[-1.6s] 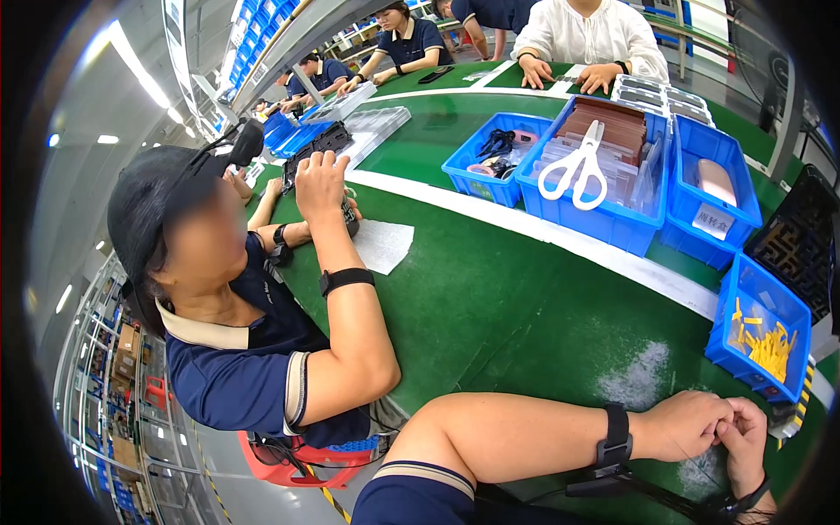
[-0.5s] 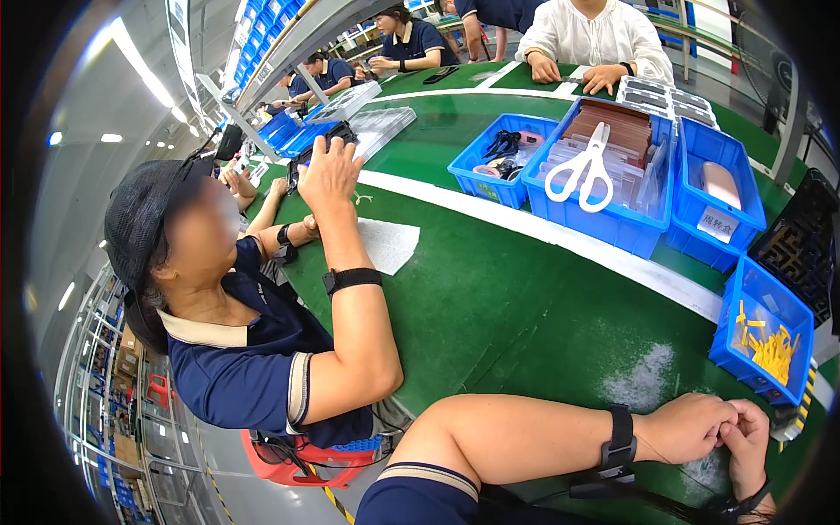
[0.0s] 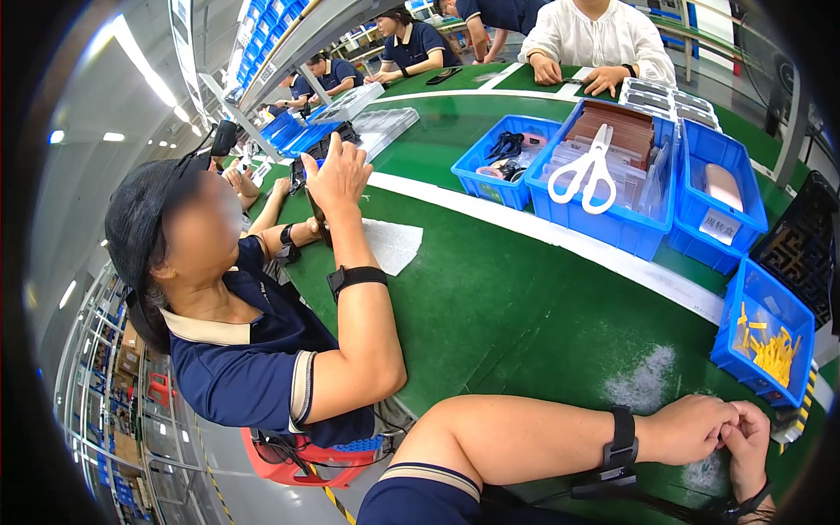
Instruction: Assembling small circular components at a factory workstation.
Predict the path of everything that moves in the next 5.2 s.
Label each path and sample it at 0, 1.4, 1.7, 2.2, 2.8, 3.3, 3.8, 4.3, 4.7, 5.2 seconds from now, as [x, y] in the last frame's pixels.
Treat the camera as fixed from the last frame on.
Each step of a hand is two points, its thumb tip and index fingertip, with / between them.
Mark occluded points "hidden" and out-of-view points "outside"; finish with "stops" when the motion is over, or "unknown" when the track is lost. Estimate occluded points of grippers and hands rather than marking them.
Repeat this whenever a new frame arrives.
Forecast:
left hand: [715, 437]/[717, 430] [713, 439]/[716, 432] [714, 437]/[716, 430] [714, 438]/[716, 431] [714, 437]/[718, 432] [713, 438]/[716, 431] [714, 438]/[716, 432] [712, 437]/[720, 428] [701, 440]/[728, 417] [689, 433]/[709, 415]

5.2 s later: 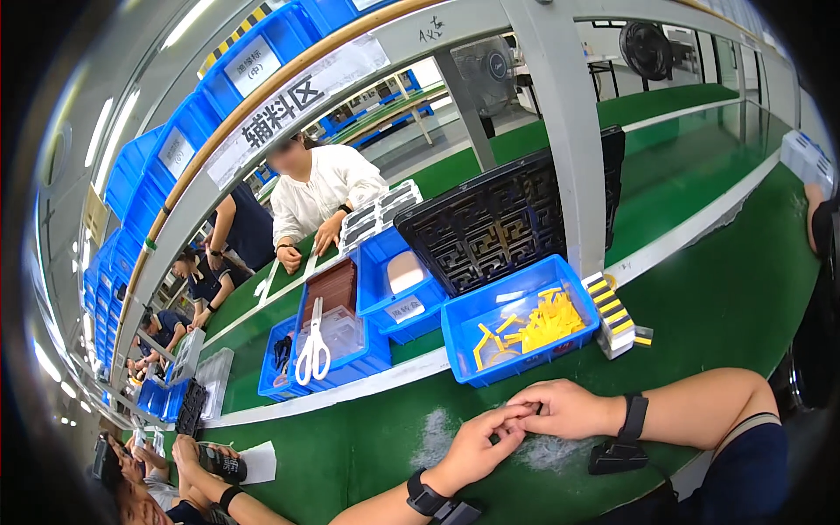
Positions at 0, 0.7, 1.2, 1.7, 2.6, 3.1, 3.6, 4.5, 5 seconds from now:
left hand: [519, 434]/[526, 409] [527, 433]/[535, 408] [538, 439]/[545, 413] stops
right hand: [524, 424]/[513, 410] [525, 419]/[515, 407] [529, 419]/[532, 425] [532, 428]/[541, 433] [535, 429]/[532, 431] stops

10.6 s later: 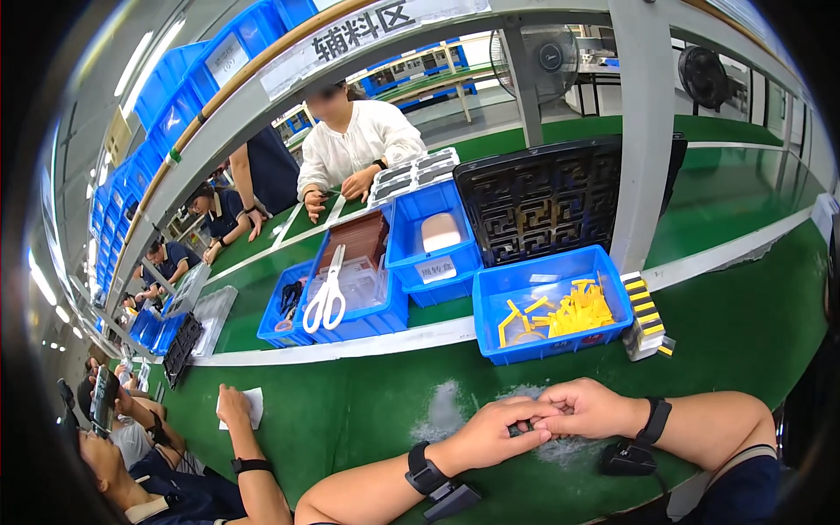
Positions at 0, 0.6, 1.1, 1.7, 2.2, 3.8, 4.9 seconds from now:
right hand: [541, 428]/[539, 424] [540, 430]/[540, 424] [539, 428]/[541, 426] [537, 430]/[541, 426] [540, 426]/[532, 416] [730, 518]/[729, 500] unknown

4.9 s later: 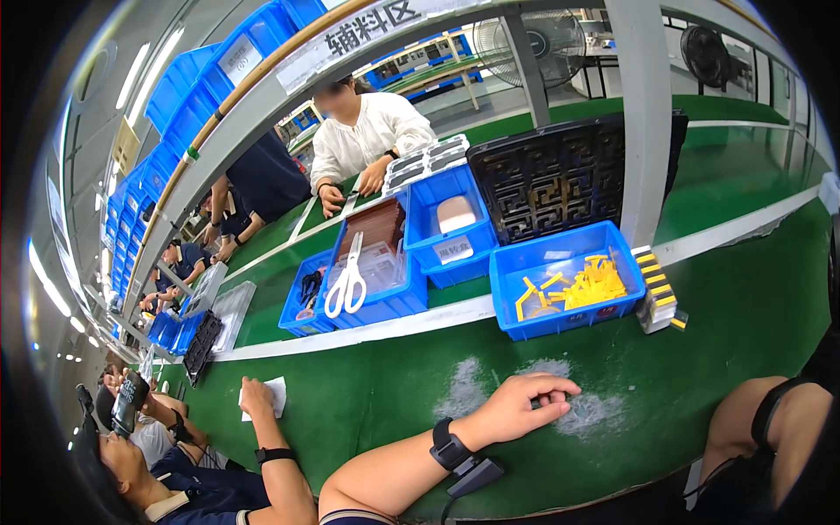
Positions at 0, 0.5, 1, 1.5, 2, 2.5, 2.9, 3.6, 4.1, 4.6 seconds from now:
left hand: [566, 408]/[576, 391] [565, 408]/[576, 392] [560, 408]/[572, 392] [554, 404]/[562, 388] [579, 440]/[590, 428] [575, 411]/[581, 400] [593, 406]/[600, 392] [581, 420]/[600, 410] [595, 431]/[616, 399] [593, 418]/[608, 401]

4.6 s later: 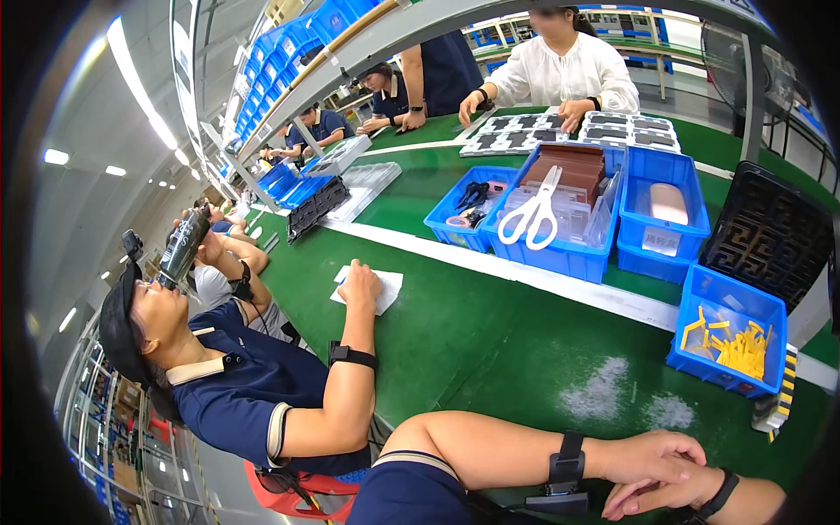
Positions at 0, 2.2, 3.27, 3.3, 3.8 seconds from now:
left hand: [682, 476]/[696, 466] [670, 495]/[696, 469] stops

